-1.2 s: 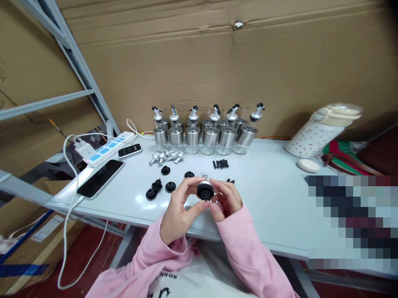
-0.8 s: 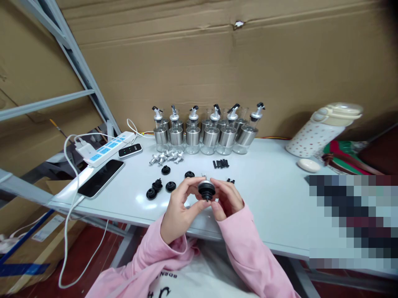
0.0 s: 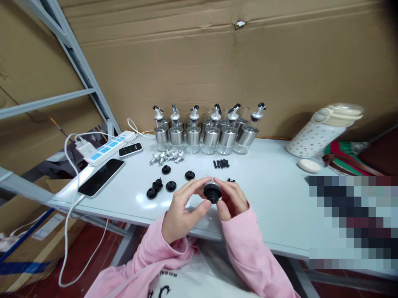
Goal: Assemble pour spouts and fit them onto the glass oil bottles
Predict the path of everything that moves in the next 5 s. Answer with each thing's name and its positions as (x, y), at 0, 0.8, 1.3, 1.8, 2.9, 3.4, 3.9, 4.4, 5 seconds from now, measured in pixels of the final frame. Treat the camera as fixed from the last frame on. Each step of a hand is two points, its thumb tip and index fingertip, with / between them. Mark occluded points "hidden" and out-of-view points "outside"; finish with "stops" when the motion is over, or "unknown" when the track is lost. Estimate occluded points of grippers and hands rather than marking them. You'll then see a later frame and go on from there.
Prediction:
silver pour spout with black stopper: (213, 191) (210, 195) (209, 198) (208, 198) (209, 192) (206, 193) (216, 196) (220, 203) (221, 203)
left hand: (209, 202)/(211, 180) (208, 208)/(210, 188) (205, 209)/(209, 193) (204, 208)/(208, 195) (216, 205)/(213, 185) (208, 199)/(213, 187) (218, 212)/(225, 195) (228, 222)/(227, 196) (228, 222)/(227, 202)
right hand: (215, 198)/(211, 180) (211, 204)/(210, 186) (211, 204)/(210, 192) (210, 203)/(207, 192) (212, 197)/(211, 186) (212, 201)/(210, 187) (220, 194)/(213, 181) (224, 194)/(220, 184) (224, 192)/(219, 183)

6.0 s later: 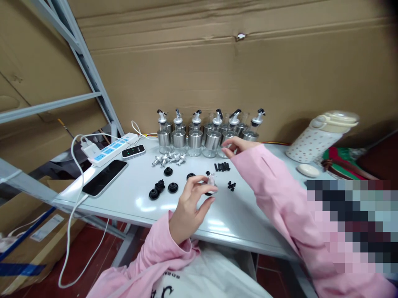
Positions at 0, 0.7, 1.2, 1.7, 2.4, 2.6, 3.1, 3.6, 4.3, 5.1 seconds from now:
black spout lever cap: (229, 166) (229, 165) (230, 167) (243, 162) (215, 193) (213, 192) (214, 188) (208, 185) (213, 181) (214, 180)
left hand: (211, 198)/(216, 191) (206, 195)/(214, 192) (206, 195)/(213, 191) (202, 192)/(209, 186) (210, 195)/(210, 193) (210, 195)/(212, 193) (206, 191)/(207, 192) (202, 188)/(203, 190) (209, 194)/(208, 184) (209, 194)/(207, 181)
right hand: (223, 150)/(223, 148) (224, 164)/(223, 162) (232, 169)/(230, 170) (233, 162)/(239, 163) (225, 191)/(229, 184) (222, 190)/(226, 184) (223, 185)/(217, 174) (210, 182)/(211, 176) (209, 174)/(210, 171) (212, 174)/(213, 172)

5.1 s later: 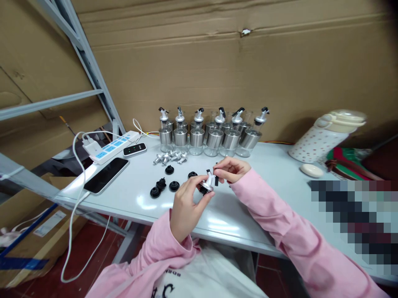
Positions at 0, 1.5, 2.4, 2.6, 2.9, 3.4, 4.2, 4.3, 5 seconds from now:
silver pour spout with black stopper: (207, 184) (212, 189) (213, 189) (213, 189) (215, 192) (213, 188) stops
black spout lever cap: (216, 179) (221, 182) (218, 178) (218, 178) (223, 182) (220, 183) (224, 184) stops
left hand: (211, 192)/(209, 180) (217, 198)/(216, 184) (218, 198)/(218, 186) (218, 198)/(219, 186) (220, 202)/(220, 188) (217, 198)/(217, 184) stops
right hand: (214, 172)/(215, 170) (213, 173)/(213, 174) (221, 186)/(213, 173) (222, 187)/(213, 174) (230, 191)/(217, 176) (222, 187)/(214, 174) (225, 179)/(217, 173) stops

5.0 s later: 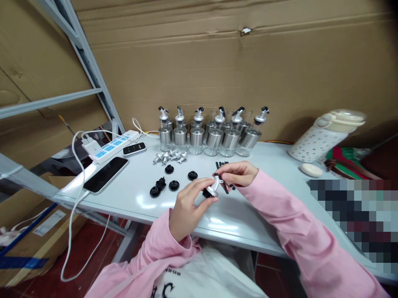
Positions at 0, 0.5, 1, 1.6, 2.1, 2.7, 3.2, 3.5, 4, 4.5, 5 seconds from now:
silver pour spout with black stopper: (212, 189) (214, 192) (217, 194) (217, 196) (216, 196) (214, 195) (218, 198) (218, 199) (218, 196) (220, 199) (220, 201)
black spout lever cap: (224, 183) (226, 183) (228, 187) (228, 188) (227, 187) (226, 187) (230, 191) (231, 193) (229, 189) (231, 191) (232, 194)
left hand: (217, 198)/(217, 184) (220, 202)/(220, 186) (222, 205)/(222, 190) (223, 207)/(222, 192) (222, 206)/(220, 191) (221, 205)/(219, 191) (224, 209)/(223, 194) (224, 210)/(223, 194) stops
right hand: (223, 176)/(215, 174) (223, 176)/(214, 174) (232, 191)/(219, 178) (233, 193)/(221, 180) (231, 191)/(220, 180) (230, 191)/(218, 179) (234, 195)/(222, 182) (236, 196)/(223, 183) (234, 194)/(220, 180) (235, 192)/(222, 181) (238, 199)/(223, 184)

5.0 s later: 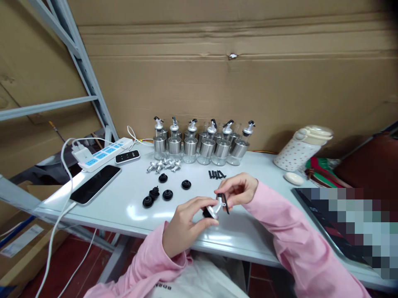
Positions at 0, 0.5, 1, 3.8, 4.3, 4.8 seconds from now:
silver pour spout with black stopper: (213, 210) (215, 216) (210, 210) (248, 96) (279, 88) (236, 200)
black spout lever cap: (225, 203) (227, 210) (219, 203) hidden (283, 84) (230, 198)
glass oil bottle with steel sleeve: (233, 141) (233, 141) (233, 141) (241, 119) (229, 133) (205, 211)
left hand: (218, 220)/(218, 204) (220, 228)/(221, 212) (215, 222)/(214, 205) unknown
right hand: (229, 208)/(215, 193) (231, 216)/(217, 201) (224, 207)/(212, 197) (239, 102)/(251, 102) (245, 97)/(251, 98) (225, 194)/(217, 199)

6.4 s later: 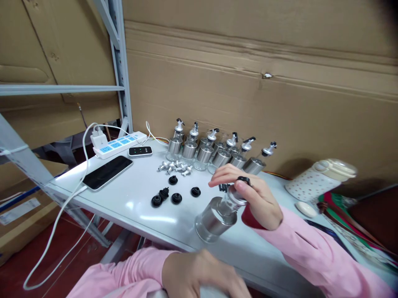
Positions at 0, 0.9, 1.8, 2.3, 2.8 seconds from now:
silver pour spout with black stopper: (238, 192) (243, 195) (273, 149) (265, 142) (265, 142)
black spout lever cap: (244, 180) (255, 182) (278, 143) (269, 137) (269, 137)
glass oil bottle with steel sleeve: (217, 216) (221, 214) (259, 164) (251, 159) (251, 159)
right hand: (235, 181)/(213, 189) (226, 213)/(215, 196) (256, 158)/(265, 152) (258, 152)/(254, 155) unknown

